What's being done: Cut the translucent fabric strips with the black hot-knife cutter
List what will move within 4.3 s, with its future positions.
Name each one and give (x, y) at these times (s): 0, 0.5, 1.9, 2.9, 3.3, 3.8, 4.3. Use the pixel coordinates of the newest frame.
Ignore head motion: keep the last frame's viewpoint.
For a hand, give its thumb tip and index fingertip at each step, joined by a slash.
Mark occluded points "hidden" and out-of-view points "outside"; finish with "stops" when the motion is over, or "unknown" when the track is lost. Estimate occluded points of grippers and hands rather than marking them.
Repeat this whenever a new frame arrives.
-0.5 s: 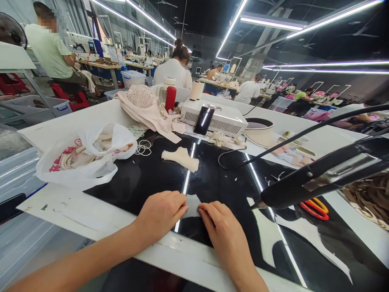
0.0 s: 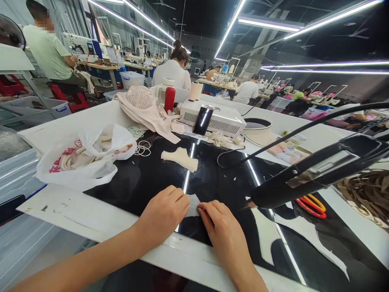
black hot-knife cutter: (316, 171) (316, 171) (308, 166) (253, 161) (253, 161) (247, 161) (243, 161)
translucent fabric strip: (193, 206) (195, 200) (203, 218) stops
left hand: (188, 204)/(186, 210) (198, 215)/(197, 210) (205, 231)/(200, 219) (207, 231)/(200, 218) (205, 233)/(199, 220) stops
right hand: (201, 208)/(198, 212) (202, 207)/(199, 214) (275, 169)/(285, 156) (227, 167)/(242, 157) (226, 166)/(241, 157) (223, 166)/(236, 156) (218, 167)/(231, 156)

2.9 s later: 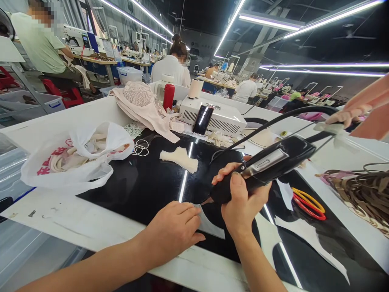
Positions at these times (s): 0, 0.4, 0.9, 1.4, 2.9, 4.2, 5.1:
black hot-knife cutter: (263, 166) (262, 167) (256, 166) (251, 166) (319, 197) (264, 184) (242, 181)
translucent fabric strip: (205, 222) (205, 222) (205, 221) (205, 222) (204, 220) (186, 216) (182, 223)
left hand: (207, 235)/(200, 221) (205, 237)/(199, 223) (206, 237)/(198, 224) (206, 238)/(197, 225) (202, 236)/(204, 221) (168, 227)/(172, 213) (171, 224)/(172, 224)
right hand: (230, 170)/(247, 160) (230, 169)/(245, 159) (226, 169)/(240, 158) (221, 170)/(235, 158) (273, 197)/(290, 185) (213, 188)/(239, 171) (199, 185)/(220, 170)

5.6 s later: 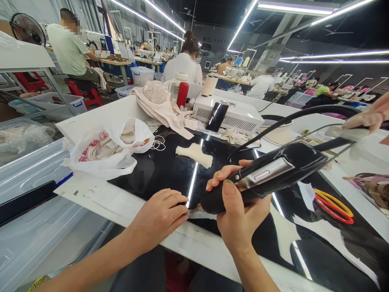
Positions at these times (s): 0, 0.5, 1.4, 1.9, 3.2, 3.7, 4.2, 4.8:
black hot-knife cutter: (266, 176) (266, 175) (273, 182) (267, 181) (280, 167) (284, 172) (282, 178) (306, 175)
translucent fabric strip: (198, 213) (197, 214) (193, 214) (194, 214) (208, 208) (208, 209) (204, 211) (208, 201)
left hand: (188, 213)/(190, 214) (183, 219)/(188, 216) (184, 219)/(189, 214) (183, 219)/(191, 214) (197, 223)/(213, 200) (195, 229)/(214, 201) (194, 231)/(214, 201) (195, 211)/(194, 207)
right hand: (220, 179)/(241, 165) (221, 178)/(242, 164) (227, 181)/(244, 168) (225, 181)/(243, 169) (241, 165)/(260, 158) (242, 170)/(259, 161) (235, 178)/(252, 166) (259, 172)/(277, 163)

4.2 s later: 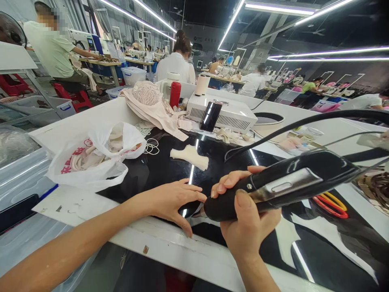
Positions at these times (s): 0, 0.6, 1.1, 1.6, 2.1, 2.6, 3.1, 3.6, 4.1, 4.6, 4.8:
black hot-knife cutter: (283, 185) (308, 180) (304, 174) (282, 169) (286, 177) (300, 188) (299, 190) (332, 188) (289, 184) (294, 179) (302, 183)
translucent fabric strip: (202, 217) (206, 206) (200, 200) (200, 205) (200, 207) (200, 207) (200, 207) (207, 210) (206, 206) stops
left hand: (193, 240)/(211, 205) (193, 218)/(191, 214) (192, 189)/(196, 186) (203, 227)/(211, 199) (202, 229)/(210, 200) (202, 228)/(211, 199) (203, 225)/(211, 198) (200, 208)/(202, 211) (200, 211)/(203, 214) (200, 215)/(205, 214) (199, 219)/(205, 216)
right hand: (233, 185)/(250, 170) (258, 177)/(276, 166) (256, 172)/(277, 163) (243, 167)/(262, 159) (244, 174)/(263, 166) (254, 185)/(272, 173) (252, 187)/(271, 176) (278, 180)/(301, 174) (241, 184)/(264, 172) (253, 176)/(274, 167) (255, 180)/(276, 170)

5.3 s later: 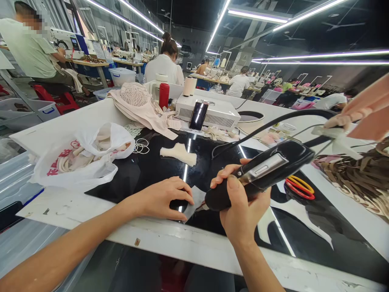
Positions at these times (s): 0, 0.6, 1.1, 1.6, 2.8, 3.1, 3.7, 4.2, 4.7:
black hot-knife cutter: (261, 172) (265, 177) (285, 173) (287, 173) (289, 174) (290, 174) (333, 155) stops
translucent fabric strip: (196, 199) (196, 200) (199, 202) (199, 201) (200, 201) (197, 202) (192, 200) (182, 159) (178, 153)
left hand: (186, 221)/(195, 208) (184, 223)/(194, 210) (190, 228)/(202, 211) (189, 227)/(201, 212) (187, 225)/(200, 212) (188, 207)/(197, 196) (192, 191)/(190, 194) (180, 157)/(179, 151) (181, 146)/(178, 142)
right hand: (226, 175)/(243, 163) (229, 177)/(245, 165) (247, 170)/(266, 163) (249, 170)/(268, 163) (252, 169)/(270, 163) (251, 168)/(268, 163) (206, 194)/(201, 185) (194, 164)/(191, 167) (181, 153)/(184, 150)

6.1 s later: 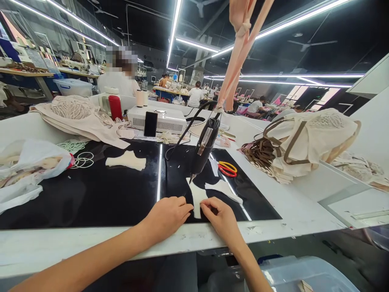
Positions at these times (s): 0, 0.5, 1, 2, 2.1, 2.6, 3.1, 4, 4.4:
translucent fabric strip: (198, 196) (201, 194) (214, 171) (160, 219) (157, 218) (136, 216) (142, 201) stops
left hand: (187, 212)/(191, 210) (193, 216)/(193, 208) (193, 215)/(194, 208) (157, 209)/(155, 212) (153, 208)/(149, 211) (137, 201)/(133, 205) (137, 183)/(137, 182) stops
right hand: (202, 203)/(200, 209) (209, 189)/(208, 193) (234, 172)/(228, 175) (176, 218)/(174, 219) (172, 217)/(171, 220) (159, 220)/(155, 222) (178, 203)/(174, 199) (210, 189)/(212, 185) (212, 189)/(215, 184)

